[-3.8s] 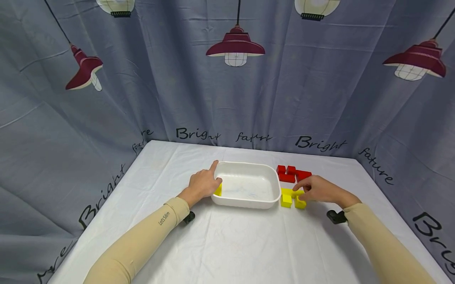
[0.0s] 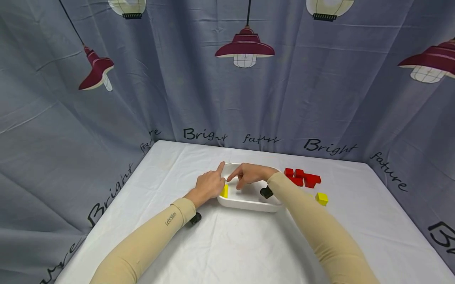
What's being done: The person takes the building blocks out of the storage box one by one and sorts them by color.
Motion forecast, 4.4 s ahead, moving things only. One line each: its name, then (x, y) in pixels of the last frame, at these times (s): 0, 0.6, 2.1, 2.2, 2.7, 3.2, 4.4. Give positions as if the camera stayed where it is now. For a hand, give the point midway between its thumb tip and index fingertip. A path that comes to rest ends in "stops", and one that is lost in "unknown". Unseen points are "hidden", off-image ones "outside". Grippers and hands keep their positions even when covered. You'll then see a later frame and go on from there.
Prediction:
yellow rectangular block: (225, 191) (225, 191) (231, 192) (231, 192) (231, 191) (241, 186) (276, 187)
right hand: (238, 186) (232, 188) (238, 189) (239, 190) (242, 191) (251, 186) (288, 188)

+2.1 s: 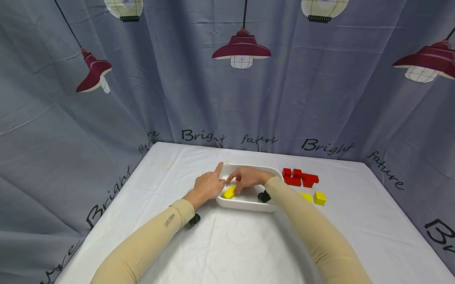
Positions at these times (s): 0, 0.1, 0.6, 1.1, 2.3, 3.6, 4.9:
yellow rectangular block: (230, 192) (230, 192) (229, 191) (239, 186) (274, 187) (318, 202) (325, 212)
right hand: (236, 189) (237, 191) (240, 192) (249, 186) (285, 188) (327, 204) (335, 214)

